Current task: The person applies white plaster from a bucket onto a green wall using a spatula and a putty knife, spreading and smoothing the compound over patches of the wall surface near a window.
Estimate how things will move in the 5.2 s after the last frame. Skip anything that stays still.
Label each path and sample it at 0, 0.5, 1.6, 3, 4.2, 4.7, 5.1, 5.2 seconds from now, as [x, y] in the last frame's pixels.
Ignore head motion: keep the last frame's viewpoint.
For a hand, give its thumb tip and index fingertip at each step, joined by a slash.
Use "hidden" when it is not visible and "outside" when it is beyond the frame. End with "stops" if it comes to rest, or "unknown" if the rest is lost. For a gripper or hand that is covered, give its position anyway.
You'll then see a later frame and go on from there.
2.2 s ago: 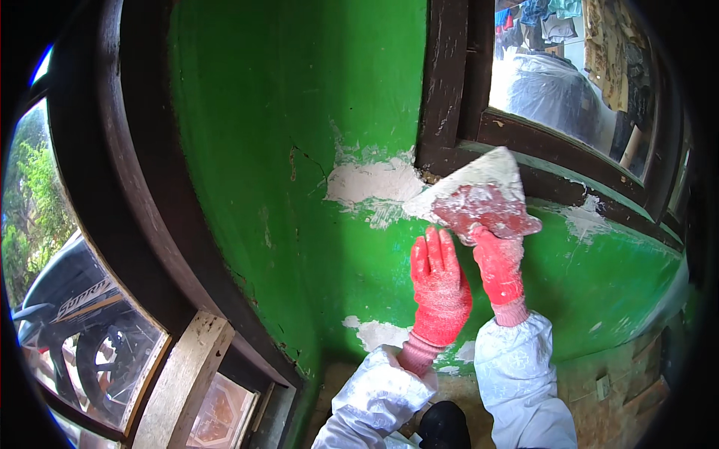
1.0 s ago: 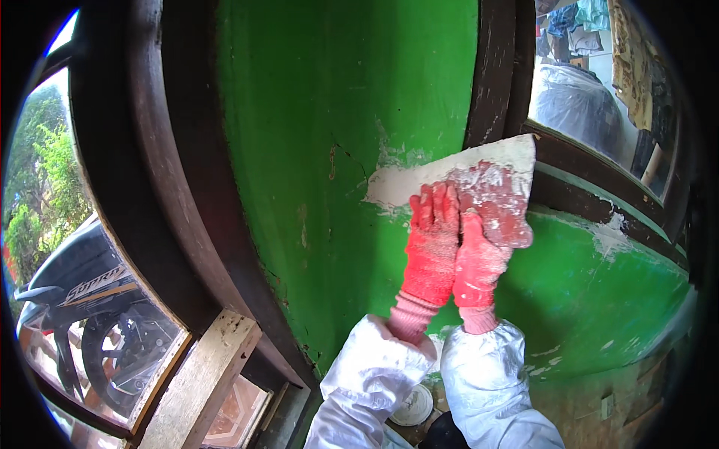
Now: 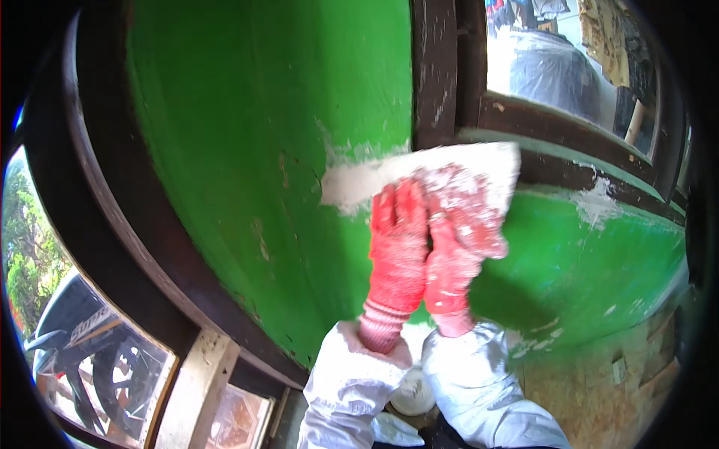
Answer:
wide red plaster-coated spatula: [467, 193] [450, 371] [417, 392] [428, 392] [425, 405] [420, 410] [416, 407] [415, 405]
left hand: [415, 224]/[408, 185] [423, 422]/[422, 418] [407, 409]/[403, 416] [400, 412]/[401, 415] [396, 424]/[393, 419] [396, 418]/[388, 410] [395, 412]/[388, 400] [394, 411]/[388, 397]
right hand: [437, 225]/[456, 202] [456, 382]/[460, 382] [434, 395]/[430, 392] [431, 392]/[428, 382] [430, 400]/[425, 397] [424, 406]/[424, 404] [420, 406]/[418, 405] [420, 404]/[416, 402]

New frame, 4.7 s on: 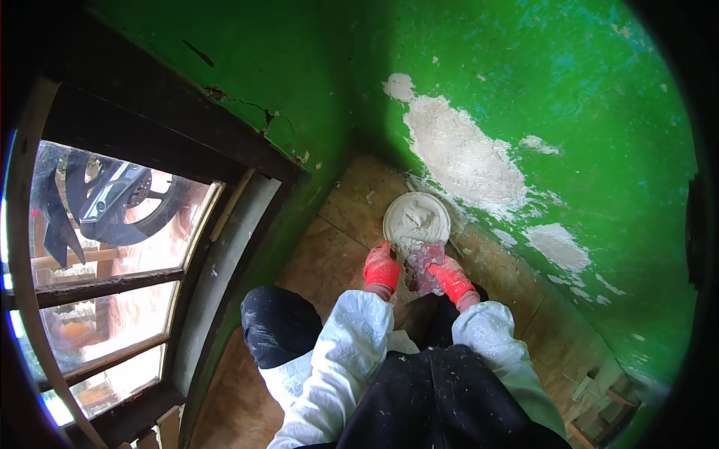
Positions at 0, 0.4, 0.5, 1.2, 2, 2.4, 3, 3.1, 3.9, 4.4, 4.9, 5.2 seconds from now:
wide red plaster-coated spatula: [422, 266] [420, 259] [420, 258] [452, 240] [501, 287] [492, 285] [458, 322] [453, 319] [607, 187] hidden hidden hidden
left hand: [390, 259]/[387, 243] [392, 253]/[393, 232] [392, 252]/[394, 229] [420, 232]/[450, 195] [483, 266]/[469, 238] [467, 259]/[462, 245] [456, 281]/[450, 255] [449, 276]/[444, 250] [574, 32]/[535, 41] unknown
right hand: [429, 266]/[430, 262] [425, 261]/[423, 257] [427, 260]/[424, 253] [459, 259]/[458, 232] [526, 303]/[518, 283] [532, 304]/[537, 288] [502, 274]/[499, 250] [499, 269]/[498, 236] [647, 257]/[659, 184] unknown

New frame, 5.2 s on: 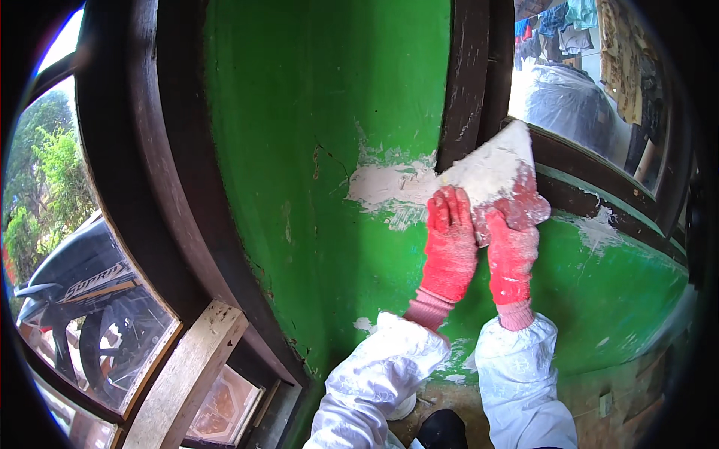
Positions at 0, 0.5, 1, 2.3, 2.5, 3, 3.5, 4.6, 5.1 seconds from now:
wide red plaster-coated spatula: [497, 182] [461, 176] [491, 199] [436, 178] [471, 199] [475, 188] [468, 188] [477, 190] [372, 167]
left hand: [464, 228]/[459, 190] [435, 223]/[417, 186] [444, 243]/[434, 196] [411, 218]/[395, 184] [427, 243]/[412, 204] [430, 232]/[417, 196] [427, 234]/[418, 199] [444, 232]/[433, 200] [369, 218]/[347, 197]
right hand: [495, 212]/[498, 205] [454, 221]/[463, 205] [469, 234]/[480, 220] [429, 216]/[450, 191] [444, 238]/[469, 211] [451, 230]/[470, 204] [451, 221]/[451, 211] [468, 218]/[471, 215] [382, 205]/[394, 212]

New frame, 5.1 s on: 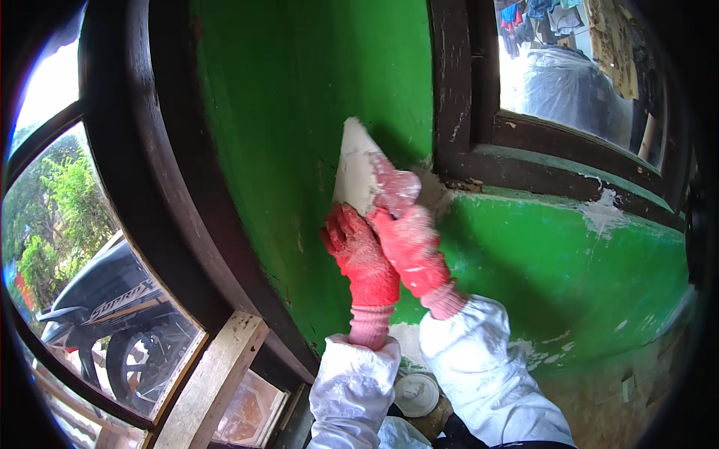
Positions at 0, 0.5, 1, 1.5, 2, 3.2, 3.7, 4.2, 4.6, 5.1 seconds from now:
wide red plaster-coated spatula: [371, 176] [421, 197] [479, 182] [415, 197] [399, 215] [477, 270] [476, 278] [501, 183] [497, 148] [479, 155]
left hand: [373, 225]/[350, 207] [405, 242]/[387, 217] [452, 222]/[442, 200] [416, 257]/[389, 229] [401, 251]/[379, 227] [455, 333]/[458, 327] [476, 303]/[479, 308] [479, 317]/[484, 310] [462, 315]/[467, 311] [467, 317]/[472, 316]
right hand: [382, 212]/[396, 217] [413, 230]/[418, 225] [475, 214]/[477, 206] [429, 222]/[434, 216] [408, 234]/[413, 228] [506, 276]/[501, 263] [507, 284]/[495, 263] [521, 195]/[508, 180] [519, 171]/[517, 169] [513, 168]/[511, 162]

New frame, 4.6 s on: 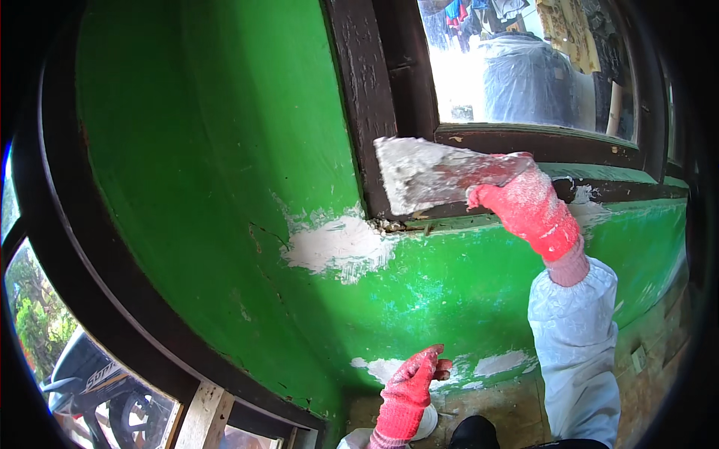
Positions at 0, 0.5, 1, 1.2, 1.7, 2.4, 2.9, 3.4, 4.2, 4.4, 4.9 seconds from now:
wide red plaster-coated spatula: [440, 174] [420, 185] [402, 178] [405, 181] [389, 209] [348, 240] [336, 242] [357, 251] [404, 273] [387, 261] [395, 235]
left hand: [430, 358]/[438, 350] [437, 358]/[445, 351] [436, 361]/[444, 356] [435, 363]/[442, 357] [430, 368]/[438, 362] [418, 372]/[428, 366] [411, 377]/[422, 370] [405, 383]/[400, 368] [385, 294]/[381, 265] [390, 295]/[371, 233] [332, 359]/[306, 335]
right hand: [470, 197]/[469, 193] [464, 193]/[461, 186] [452, 187]/[453, 180] [453, 188]/[451, 182] [436, 191]/[416, 184] [392, 183]/[374, 197] [382, 195]/[363, 203] [408, 210]/[388, 218] [428, 266]/[400, 246] [432, 254]/[408, 246] [451, 228]/[416, 223]

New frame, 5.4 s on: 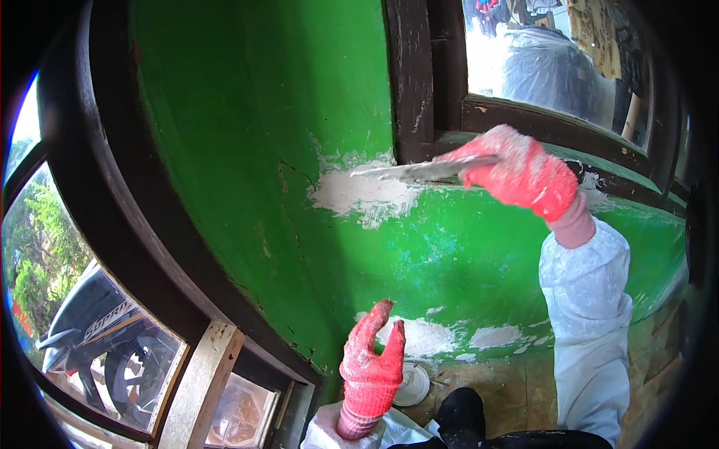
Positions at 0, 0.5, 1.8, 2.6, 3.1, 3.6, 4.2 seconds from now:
wide red plaster-coated spatula: [425, 169] [438, 133] [474, 159] [393, 237] [444, 317] [428, 371] [442, 367]
left hand: [397, 327]/[384, 308] [420, 338]/[410, 319] [411, 356]/[404, 342] [377, 415]/[372, 403] [404, 410]/[405, 410] [388, 415]/[386, 418] [385, 393]/[384, 398]
right hand: [467, 183]/[443, 172] [475, 160]/[464, 142] [479, 198]/[480, 182] [409, 253]/[402, 240] [462, 334]/[461, 322] [434, 383]/[436, 378] [446, 376]/[448, 372]

